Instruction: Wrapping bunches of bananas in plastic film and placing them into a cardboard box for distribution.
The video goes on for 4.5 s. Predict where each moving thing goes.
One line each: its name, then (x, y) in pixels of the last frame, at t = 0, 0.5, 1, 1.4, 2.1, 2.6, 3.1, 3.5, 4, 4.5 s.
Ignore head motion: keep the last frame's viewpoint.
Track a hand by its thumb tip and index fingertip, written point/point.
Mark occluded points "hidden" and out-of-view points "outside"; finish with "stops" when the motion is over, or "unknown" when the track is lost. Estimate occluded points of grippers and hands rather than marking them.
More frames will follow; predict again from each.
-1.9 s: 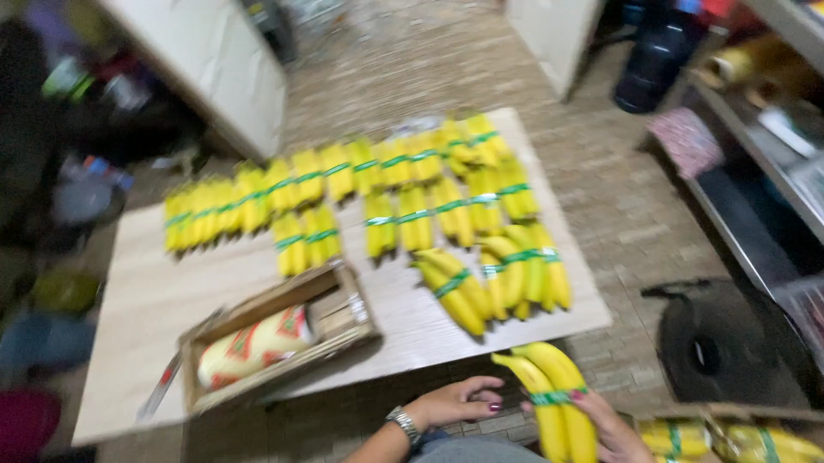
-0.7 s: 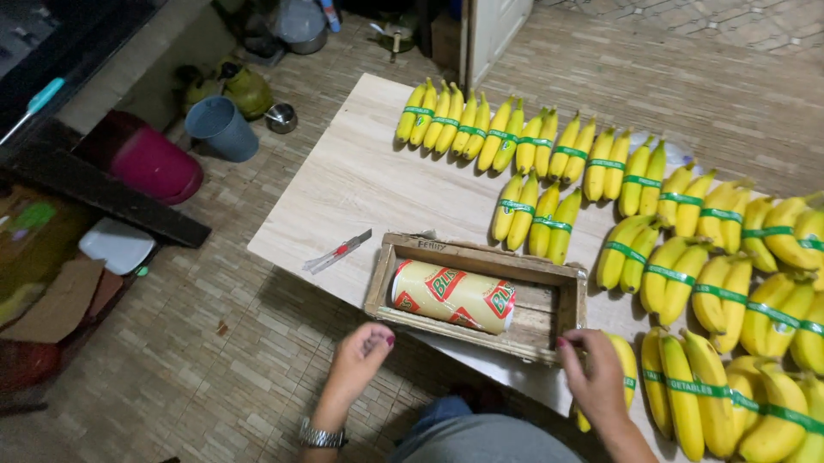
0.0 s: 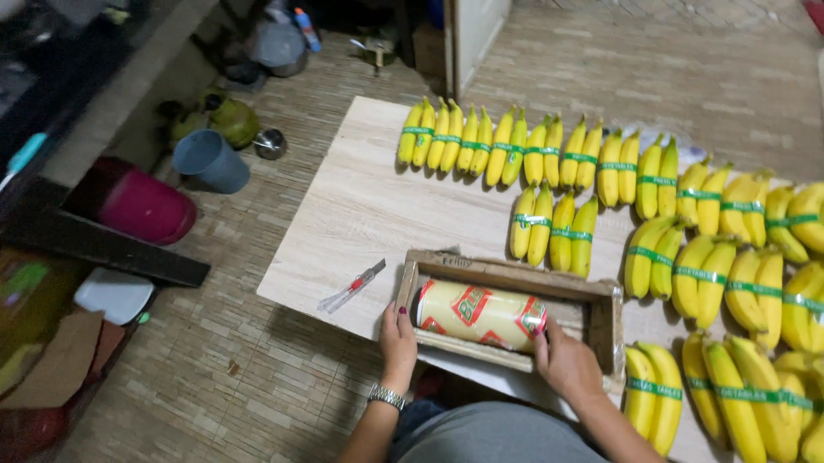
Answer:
roll of plastic film: (480, 315) (478, 306) (478, 300) (476, 308) (474, 299) (476, 299) (478, 298) (477, 309) (483, 299) (472, 307)
left hand: (402, 312)/(399, 300) (422, 320)/(433, 309) (439, 294)/(440, 294) (432, 294)/(439, 289) (422, 294)/(425, 290) (424, 286)/(426, 286) (438, 294)/(435, 280) (454, 296)/(462, 293) (470, 279)/(480, 279) (467, 286)/(477, 287)
right hand: (537, 333)/(544, 315) (527, 324)/(542, 308) (529, 310)/(546, 292) (480, 324)/(480, 308) (481, 304)/(484, 279) (480, 305)/(483, 280) (455, 294)/(460, 297) (459, 292)/(465, 292) (493, 308)/(495, 308) (508, 296)/(510, 300)

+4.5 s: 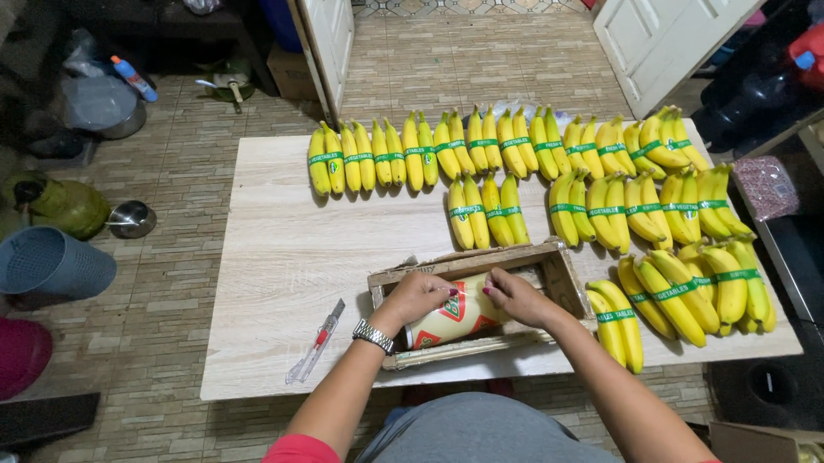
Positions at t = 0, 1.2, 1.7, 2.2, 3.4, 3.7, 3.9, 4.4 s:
banana bunch with green tape: (617, 322) (617, 322) (617, 322) (617, 322) (622, 320) (655, 354) (589, 359) (526, 396)
roll of plastic film: (456, 313) (465, 306) (477, 310) (468, 318) stops
left hand: (451, 295)/(459, 292) (437, 284)/(441, 280) (457, 294)/(458, 288) (473, 280)/(483, 288) outside outside outside outside
right hand: (488, 289)/(490, 292) (527, 302)/(526, 306) (540, 296)/(537, 292) (617, 271)/(607, 277) (604, 354)/(644, 341) (657, 399)/(668, 359) (609, 408)/(598, 337) (581, 432)/(536, 355)

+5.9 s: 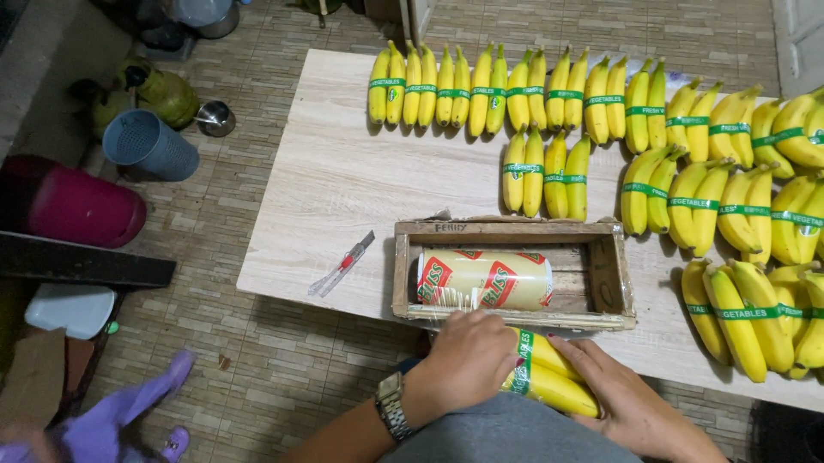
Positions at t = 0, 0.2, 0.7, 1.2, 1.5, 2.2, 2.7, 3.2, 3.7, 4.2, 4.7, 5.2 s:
banana bunch with green tape: (541, 370) (558, 386) (529, 374) (518, 365) (517, 356) (521, 359) (525, 352) (531, 350) (538, 348) (540, 346) (541, 353) (531, 361)
left hand: (518, 354)/(499, 362) (551, 357)/(548, 353) (544, 333)/(532, 338) (529, 314)/(543, 312) (481, 295)/(495, 291) (448, 333)/(435, 348) (459, 372)/(465, 343) (472, 353)/(463, 312) (472, 353)/(468, 325) (478, 335)/(484, 324) (465, 325)/(471, 327) (497, 357)/(498, 351)
right hand: (560, 412)/(548, 340) (561, 413)/(550, 340) (557, 412)/(551, 339) (545, 403)/(540, 319) (542, 400)/(533, 320) (550, 402)/(531, 326) (559, 395)/(522, 323) (564, 389)/(523, 321) (565, 386)/(529, 324) (566, 380)/(532, 323) (568, 387)/(526, 329) (569, 387)/(515, 335)

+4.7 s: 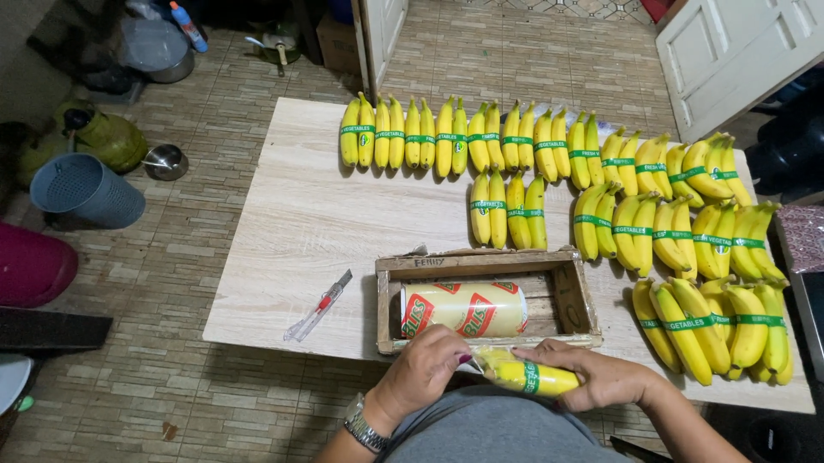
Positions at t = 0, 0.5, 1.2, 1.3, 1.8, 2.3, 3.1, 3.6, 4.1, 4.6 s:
banana bunch with green tape: (528, 374) (522, 383) (518, 378) (524, 378) (505, 370) (497, 357) (496, 309) (475, 305) (454, 326) (446, 323)
roll of plastic film: (462, 310) (462, 310) (462, 310) (462, 310) (462, 310) (462, 310) (462, 310) (477, 320) (473, 296) (477, 309)
left hand: (460, 352)/(466, 354) (493, 381)/(492, 375) (503, 405)/(502, 366) (500, 388)/(498, 363) (473, 334)/(459, 346) (464, 326)/(461, 342) (479, 343)/(495, 295) (470, 332)/(459, 303) (451, 319)/(438, 317) (462, 393)/(450, 301)
right hand: (557, 405)/(512, 353) (559, 404)/(503, 359) (549, 401)/(511, 373) (552, 395)/(520, 383) (526, 385)/(518, 333) (527, 382)/(497, 324) (510, 351)/(524, 285) (509, 328)/(511, 295) (482, 348)/(497, 289) (475, 344)/(455, 287)

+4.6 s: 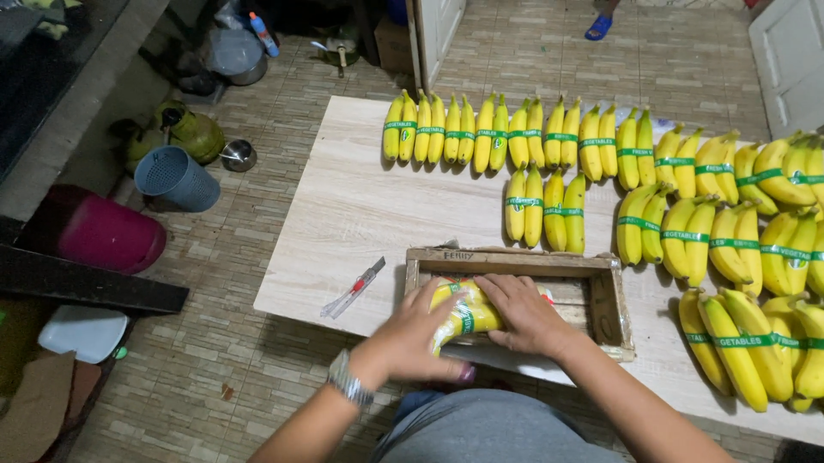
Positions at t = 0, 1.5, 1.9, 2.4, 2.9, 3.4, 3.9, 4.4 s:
banana bunch with green tape: (461, 311) (466, 312) (473, 305) (451, 327) (450, 365) (459, 361) (440, 355) (439, 357)
roll of plastic film: (496, 302) (499, 306) (497, 317) (473, 298) stops
left hand: (466, 376)/(464, 289) (461, 350)/(469, 290) (466, 325)/(485, 298) (461, 346)/(453, 331) (436, 387)/(449, 350) (439, 387)/(453, 347) (367, 303)/(352, 292) (380, 296)/(395, 279)
right hand: (492, 336)/(475, 278) (483, 338)/(475, 295) (516, 359)/(549, 302) (507, 345)/(544, 307) (516, 345)/(547, 314) (460, 368)/(455, 351) (452, 364)/(457, 346) (450, 364)/(452, 343)

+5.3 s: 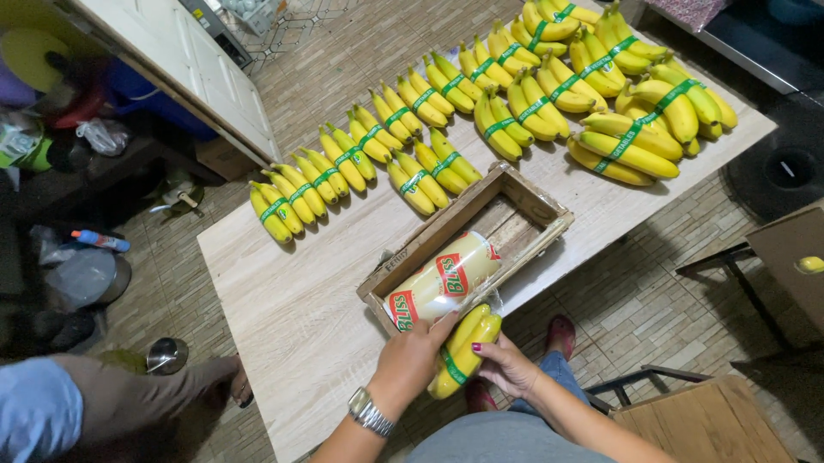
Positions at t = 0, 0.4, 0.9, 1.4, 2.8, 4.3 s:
banana bunch with green tape: (463, 352) (461, 352) (483, 364) (467, 392) (450, 406) (508, 341)
left hand: (428, 349)/(455, 313) (373, 390)/(407, 350) (331, 397)/(322, 366) (391, 372)/(434, 352) (437, 424)/(464, 363) (514, 311)/(516, 299)
right hand: (474, 347)/(467, 327) (476, 344)/(468, 327) (499, 364)/(486, 344) (503, 374)/(456, 344) (465, 344)/(467, 353) (502, 357)/(508, 309)

